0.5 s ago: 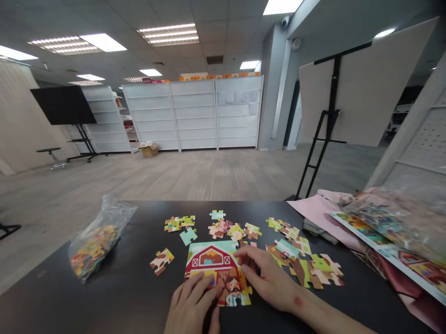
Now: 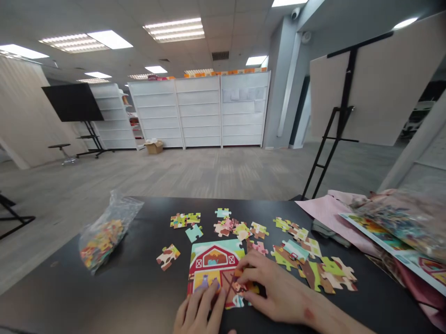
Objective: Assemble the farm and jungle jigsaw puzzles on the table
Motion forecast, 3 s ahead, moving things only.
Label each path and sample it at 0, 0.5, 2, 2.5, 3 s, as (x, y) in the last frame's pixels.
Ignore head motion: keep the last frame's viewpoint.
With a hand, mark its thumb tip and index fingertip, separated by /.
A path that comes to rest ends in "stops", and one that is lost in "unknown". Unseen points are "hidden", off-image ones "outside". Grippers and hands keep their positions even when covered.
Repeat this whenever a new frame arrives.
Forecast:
barn puzzle piece with blue bird: (219, 280) (210, 280) stops
pink and brown pig puzzle piece: (258, 248) (258, 248) (258, 250) (253, 272) (253, 272)
right hand: (245, 294)/(238, 292) (244, 293)/(237, 290) (268, 264)/(256, 245) unknown

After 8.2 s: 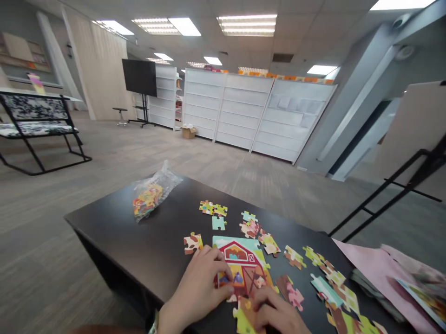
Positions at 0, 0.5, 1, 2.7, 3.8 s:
brown and green ground puzzle piece: hidden (243, 317) (244, 320) (236, 299) hidden
teal puzzle piece with red tab: (325, 290) (325, 290) (325, 290) (325, 290) (320, 282)
left hand: (231, 288)/(231, 285) (229, 290)/(233, 284) (227, 287)/(233, 284) (225, 281)/(230, 267) (230, 282)/(229, 271)

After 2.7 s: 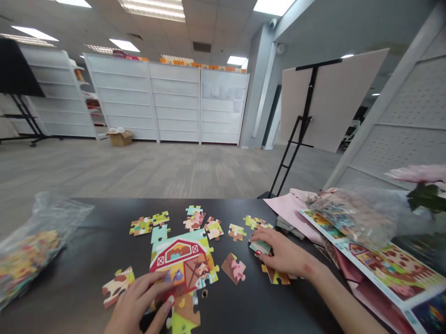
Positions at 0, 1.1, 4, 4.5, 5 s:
green puzzle piece with white hen: (214, 228) (214, 228) (236, 247) (241, 261) (248, 275)
left hand: (168, 303)/(172, 283) (181, 295)/(179, 284) unknown
right hand: (263, 256)/(251, 242) (218, 263)/(210, 233) (242, 257)/(229, 242) (241, 269)/(224, 252) (257, 293)/(237, 263)

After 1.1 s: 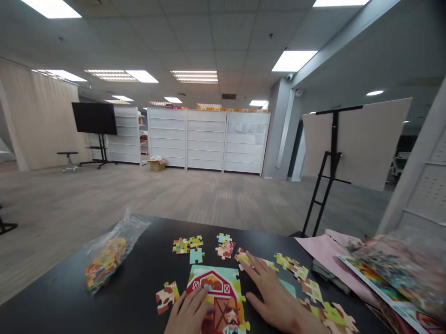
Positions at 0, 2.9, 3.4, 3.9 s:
green puzzle piece with white hen: (242, 257) (268, 286) (274, 300) (283, 321)
right hand: (250, 298)/(241, 264) (275, 298)/(260, 278) (275, 308)/(257, 285) outside/(270, 302)

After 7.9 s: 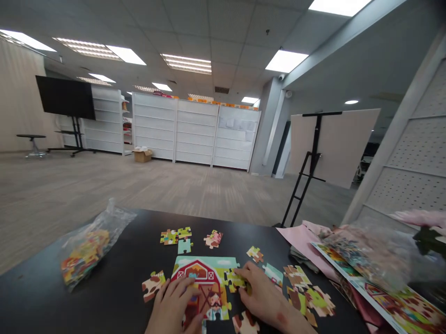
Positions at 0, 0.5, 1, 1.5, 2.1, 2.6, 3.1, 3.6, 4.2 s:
green puzzle piece with white hen: (256, 299) (256, 299) (256, 299) (256, 299) (254, 300) (239, 295) (234, 298) (236, 300) (249, 276)
yellow-green field puzzle piece: (234, 278) (229, 278) (233, 278) (229, 257) stops
left hand: (192, 313)/(199, 297) (192, 315)/(199, 298) (192, 312)/(201, 297) (230, 281)/(233, 261) (223, 275)/(231, 261) (229, 273)/(233, 260) (229, 274)/(233, 261) (227, 273)/(233, 261) (224, 273)/(230, 260)
right hand: (245, 291)/(232, 279) (240, 290)/(235, 295) (246, 287)/(234, 287) (267, 279)/(260, 282) (262, 314)/(244, 286) (243, 281)/(239, 285) (245, 307)/(230, 290) (251, 307)/(238, 289) (260, 278)/(248, 268)

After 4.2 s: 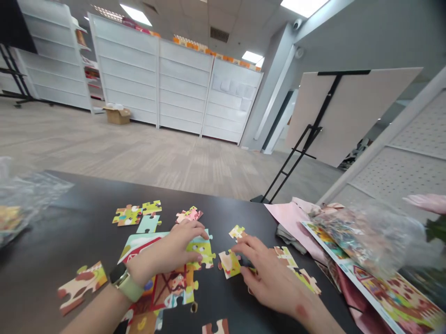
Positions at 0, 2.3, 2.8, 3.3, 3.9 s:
green puzzle piece with white hen: (229, 263) outside (140, 325) (140, 327) (136, 319)
left hand: (198, 259)/(207, 243) outside outside outside/(133, 330) outside/(136, 297)

